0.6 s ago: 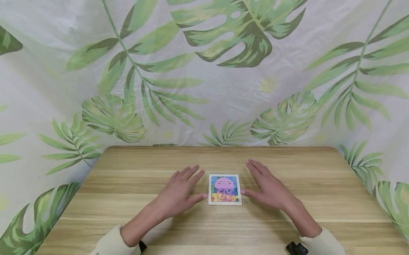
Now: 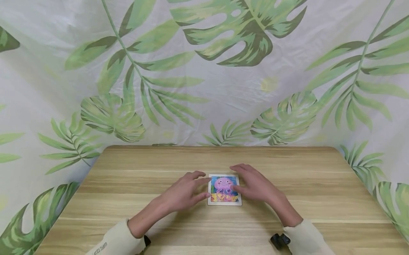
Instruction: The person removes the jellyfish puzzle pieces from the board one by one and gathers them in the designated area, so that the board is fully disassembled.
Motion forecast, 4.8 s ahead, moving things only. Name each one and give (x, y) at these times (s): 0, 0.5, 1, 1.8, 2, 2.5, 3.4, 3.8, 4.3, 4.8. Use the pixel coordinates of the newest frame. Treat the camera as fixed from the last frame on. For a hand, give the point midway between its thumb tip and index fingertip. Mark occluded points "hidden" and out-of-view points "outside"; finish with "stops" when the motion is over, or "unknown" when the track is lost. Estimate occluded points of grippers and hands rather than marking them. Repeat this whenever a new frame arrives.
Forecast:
left hand: (203, 186) (205, 191) (204, 195) stops
right hand: (224, 176) (217, 177) (212, 177) (209, 179) (209, 179) (209, 179) (207, 180) (208, 179) (209, 177) (210, 175)

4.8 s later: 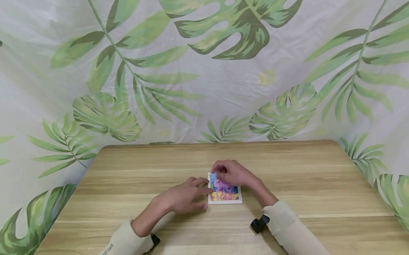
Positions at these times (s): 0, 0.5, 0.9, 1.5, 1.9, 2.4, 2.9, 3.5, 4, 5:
blue and pink corner puzzle piece: (214, 177) (216, 177) (223, 177) (235, 178) (244, 179) stops
right hand: (208, 173) (210, 172) (217, 173) (228, 174) (236, 173) (238, 173) (238, 175) (236, 174) (225, 173) (217, 178)

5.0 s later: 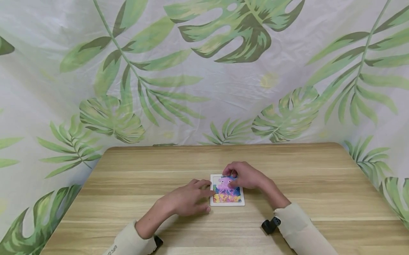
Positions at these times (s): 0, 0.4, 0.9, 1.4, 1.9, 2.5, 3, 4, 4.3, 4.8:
pink jellyfish face puzzle piece: (226, 180) (226, 181) (225, 180) (225, 180) (225, 180) (228, 180) (238, 179) (260, 181) stops
right hand: (219, 180) (219, 180) (219, 180) (218, 178) (219, 176) (222, 175) (231, 174) (252, 176) stops

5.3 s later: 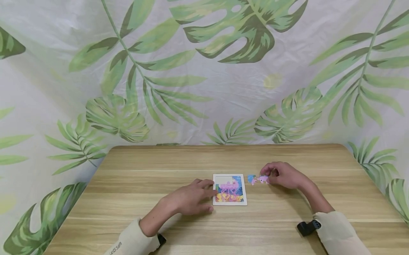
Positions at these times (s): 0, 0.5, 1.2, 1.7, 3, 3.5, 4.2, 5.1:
right hand: (256, 176) (256, 176) (253, 174) (240, 175) (229, 180) stops

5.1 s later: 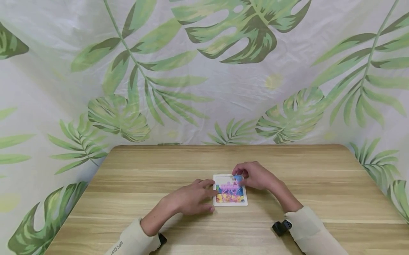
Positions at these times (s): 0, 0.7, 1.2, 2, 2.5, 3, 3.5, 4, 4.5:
blue corner puzzle piece with pink tab: (238, 180) (242, 178) (253, 179) (271, 181) (279, 183) (278, 181) stops
right hand: (229, 178) (232, 173) (243, 173) (261, 175) (268, 177) stops

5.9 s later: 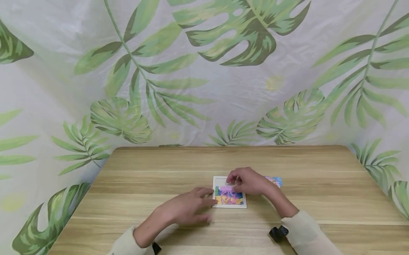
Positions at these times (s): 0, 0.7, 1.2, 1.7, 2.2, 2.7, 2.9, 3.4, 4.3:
green and purple edge puzzle piece: (219, 191) (219, 191) (219, 191) (217, 191) (217, 191) (218, 191) (221, 189) (232, 189) (251, 191)
right hand: (222, 185) (214, 189) (213, 189) (212, 190) (210, 187) (212, 185) (215, 184) (225, 184) (242, 186)

